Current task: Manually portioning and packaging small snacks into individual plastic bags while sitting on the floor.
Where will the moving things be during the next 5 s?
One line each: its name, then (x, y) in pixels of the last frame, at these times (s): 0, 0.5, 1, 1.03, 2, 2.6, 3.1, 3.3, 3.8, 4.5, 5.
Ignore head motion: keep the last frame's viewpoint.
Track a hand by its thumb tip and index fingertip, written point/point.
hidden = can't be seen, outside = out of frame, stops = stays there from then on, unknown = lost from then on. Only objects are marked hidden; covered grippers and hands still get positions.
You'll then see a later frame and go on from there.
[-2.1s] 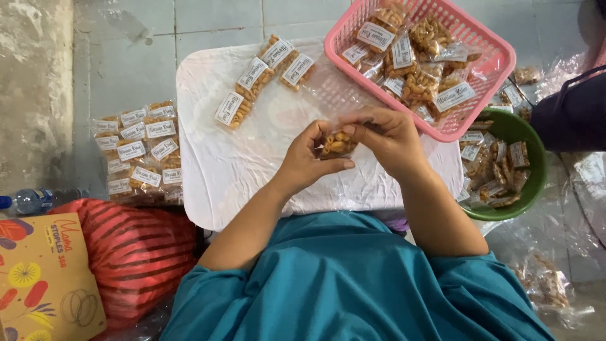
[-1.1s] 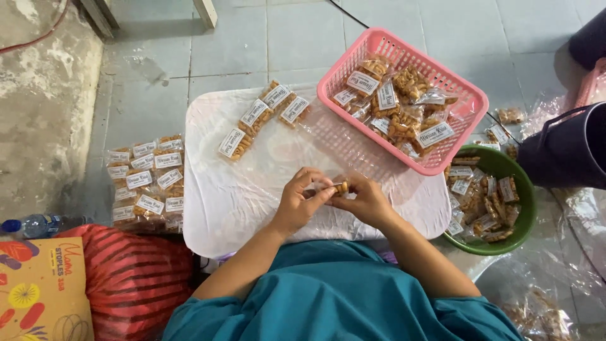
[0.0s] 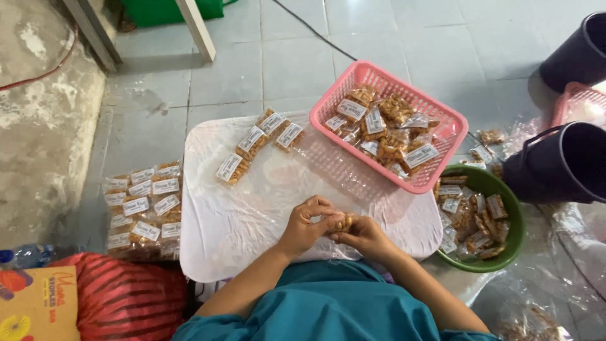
small labeled macaroni snack packet: (342, 223) (345, 223) (348, 219) (349, 221) (322, 197) (321, 196) (318, 206) (316, 207) (320, 186) (327, 192) (334, 199)
left hand: (342, 220)/(340, 216) (350, 221)/(348, 218) (344, 220)/(342, 218) (344, 220)/(342, 218) (314, 172)/(317, 172) (318, 183)/(314, 176) (304, 183)/(309, 174) (304, 183)/(309, 174) (300, 182)/(308, 181) (326, 196)/(321, 186) (334, 205)/(331, 193)
right hand: (331, 241)/(334, 233) (336, 245)/(334, 227) (329, 238)/(341, 235) (329, 239)/(344, 237) (329, 174)/(332, 169) (329, 176)/(329, 170) (339, 185)/(328, 181) (337, 187)/(326, 186) (327, 195)/(329, 190) (329, 198)/(334, 182) (339, 201)/(342, 179)

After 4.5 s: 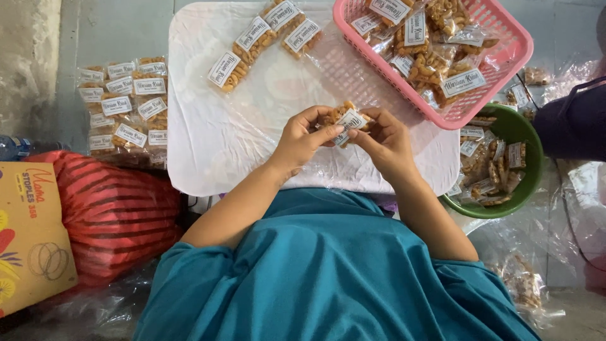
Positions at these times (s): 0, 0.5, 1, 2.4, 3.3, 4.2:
small labeled macaroni snack packet: (347, 123) (352, 133) (400, 121) (350, 139) (297, 95) (275, 57)
left hand: (345, 128)/(340, 116) (352, 140)/(349, 125) (345, 151)/(337, 117) (329, 119)/(336, 102) (334, 118)/(341, 95) (289, 92)/(276, 56)
right hand: (348, 131)/(357, 113) (358, 136)/(365, 111) (407, 119)/(427, 102) (350, 139)/(363, 129) (321, 133)/(315, 121) (284, 101)/(277, 69)

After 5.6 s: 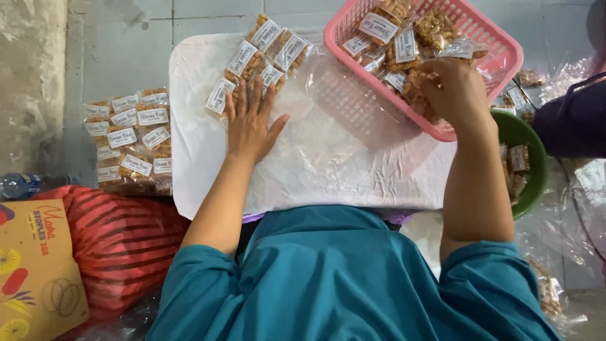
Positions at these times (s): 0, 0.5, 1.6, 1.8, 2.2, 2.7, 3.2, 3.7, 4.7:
small labeled macaroni snack packet: (422, 85) (426, 83) (452, 62) (428, 66) (325, 97) (321, 99) (318, 95) stops
left hand: (287, 116)/(271, 83) (286, 118)/(270, 85) (291, 122)/(275, 86) (305, 116)/(293, 80) (318, 94)/(311, 90) (320, 98)/(316, 89) (314, 94)/(309, 90) (316, 98)/(310, 84) (317, 103)/(309, 89)
right hand: (424, 82)/(425, 66) (409, 64)/(421, 43) (460, 62)/(474, 50) (441, 66)/(457, 54) (328, 81)/(335, 72) (319, 93)/(328, 76) (317, 99)/(326, 76) (320, 106)/(327, 83) (315, 99)/(328, 97)

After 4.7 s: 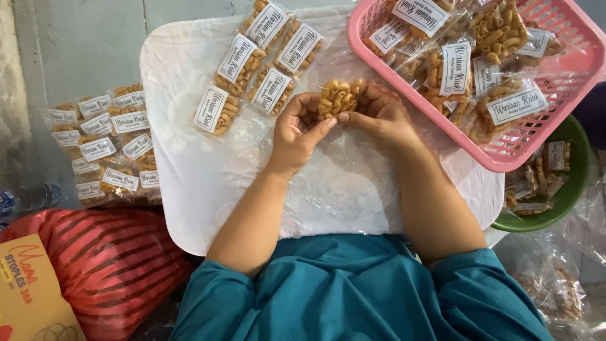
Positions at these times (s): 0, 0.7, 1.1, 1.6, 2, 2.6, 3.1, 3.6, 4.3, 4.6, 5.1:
small labeled macaroni snack packet: (339, 99) (339, 94) (340, 97) (338, 103) (333, 123) (332, 131) (335, 136) (336, 137) (337, 138) (336, 139) (337, 143)
left hand: (337, 121)/(325, 100) (334, 115)/(327, 102) (333, 118)/(324, 102) (337, 122)/(329, 107) (332, 123)/(322, 102) (319, 112)/(322, 111) (321, 113)/(326, 113) (325, 118)/(327, 112) (331, 123)/(329, 114) (330, 122)/(330, 114) (333, 129)/(334, 120)
right hand: (334, 116)/(350, 111) (333, 120)/(345, 103) (334, 125)/(347, 104) (342, 116)/(345, 103) (341, 116)/(344, 121) (350, 107)/(345, 111) (344, 117)/(343, 110) (343, 117)/(343, 111) (341, 116)/(335, 93) (346, 113)/(337, 93) (338, 119)/(339, 112)

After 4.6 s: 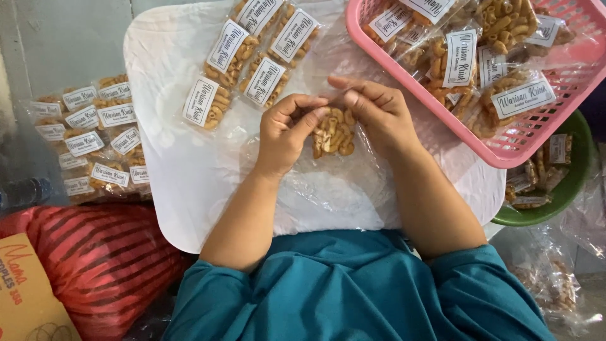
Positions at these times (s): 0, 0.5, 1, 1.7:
left hand: (327, 111)/(327, 103) (330, 119)/(331, 109) (316, 108)/(321, 101) (303, 106)/(312, 94)
right hand: (344, 102)/(335, 80) (335, 108)/(336, 100) (340, 107)/(338, 96) (348, 106)/(340, 94)

